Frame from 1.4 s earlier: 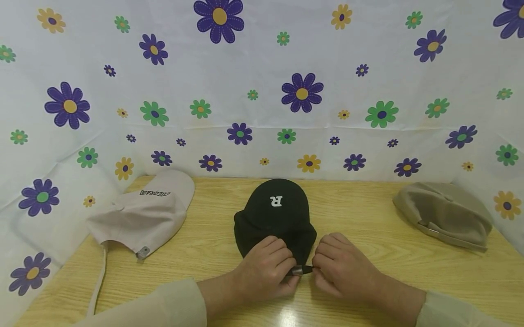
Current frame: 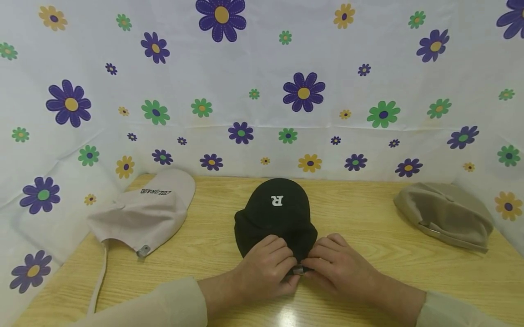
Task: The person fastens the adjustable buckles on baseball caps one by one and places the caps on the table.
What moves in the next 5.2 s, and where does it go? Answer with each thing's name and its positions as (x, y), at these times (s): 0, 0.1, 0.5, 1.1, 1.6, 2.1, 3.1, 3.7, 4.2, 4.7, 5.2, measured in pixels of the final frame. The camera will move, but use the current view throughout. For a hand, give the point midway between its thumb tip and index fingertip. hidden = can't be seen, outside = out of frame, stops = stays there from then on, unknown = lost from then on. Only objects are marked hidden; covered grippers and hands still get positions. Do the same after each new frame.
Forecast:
right hand: (293, 262) (293, 262) (293, 261) (294, 262) (295, 264) (298, 263) (304, 262) (309, 263) (311, 261) (312, 258) (314, 256)

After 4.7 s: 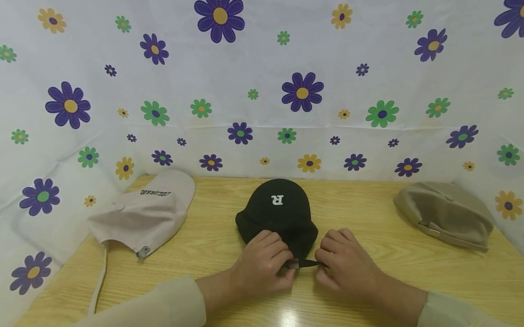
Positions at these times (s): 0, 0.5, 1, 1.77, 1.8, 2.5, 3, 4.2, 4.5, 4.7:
right hand: (311, 258) (313, 256) (307, 253) (291, 258) (291, 258) (292, 262) (292, 262) (303, 261) (304, 262) (307, 263)

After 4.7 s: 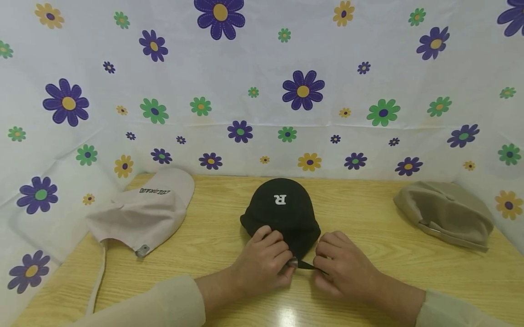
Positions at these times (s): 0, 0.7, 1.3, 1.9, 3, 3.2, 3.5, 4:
black baseball cap with white R: (280, 220) (281, 219) (281, 218) (285, 222) (289, 224) stops
right hand: (307, 262) (309, 261) (308, 254) (290, 258) (294, 258) stops

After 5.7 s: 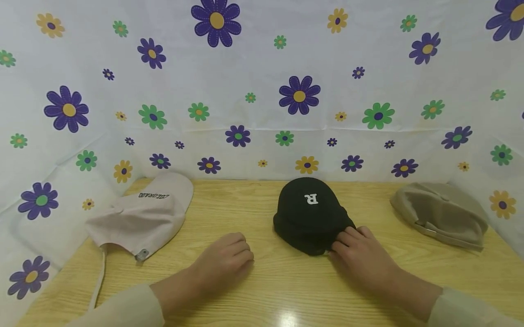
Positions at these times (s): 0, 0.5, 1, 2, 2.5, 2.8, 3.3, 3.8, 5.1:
black baseball cap with white R: (314, 218) (326, 216) (341, 214) (366, 212) stops
pale beige Colorado baseball cap: (144, 219) (144, 219) (144, 219) (144, 219) (144, 218) (144, 219) (145, 219) (151, 220) (190, 224)
left hand: (244, 252) (223, 248) (202, 243) (157, 234) (153, 240) (153, 242) (158, 244) (167, 243) (207, 246)
right hand: (319, 246) (331, 245) (344, 243) (368, 241) (370, 239) (370, 240) (368, 242) (360, 249) (344, 252)

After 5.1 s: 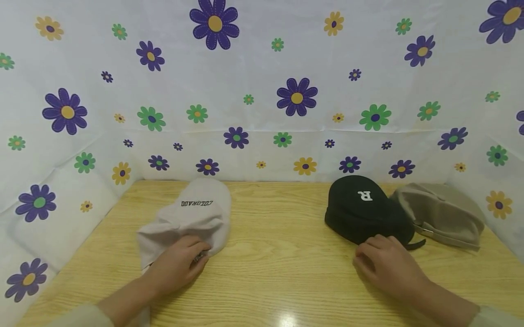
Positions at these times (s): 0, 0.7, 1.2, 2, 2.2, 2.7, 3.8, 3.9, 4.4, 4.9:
pale beige Colorado baseball cap: (188, 225) (211, 226) (228, 227) (255, 228) (262, 228) (269, 229) stops
left hand: (205, 247) (228, 249) (244, 251) (268, 254) (277, 257) (277, 270) (235, 286) (241, 296) (243, 310) (262, 284)
right hand: (342, 253) (331, 254) (321, 256) (304, 258) (299, 258) (295, 259) (272, 266) (272, 264) stops

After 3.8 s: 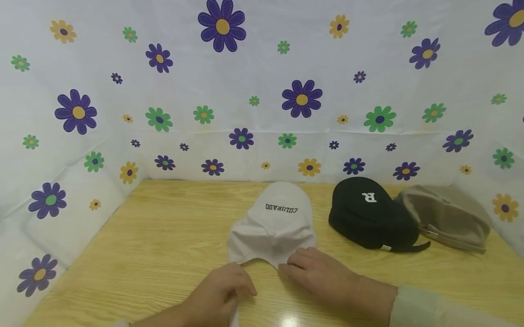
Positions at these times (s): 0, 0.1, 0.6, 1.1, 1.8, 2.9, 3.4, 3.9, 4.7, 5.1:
left hand: (240, 284) (246, 294) (247, 308) (266, 283) (262, 263) (263, 257) (263, 257) (262, 260) (265, 262) (266, 263)
right hand: (276, 265) (276, 263) (276, 262) (278, 260) (278, 253) stops

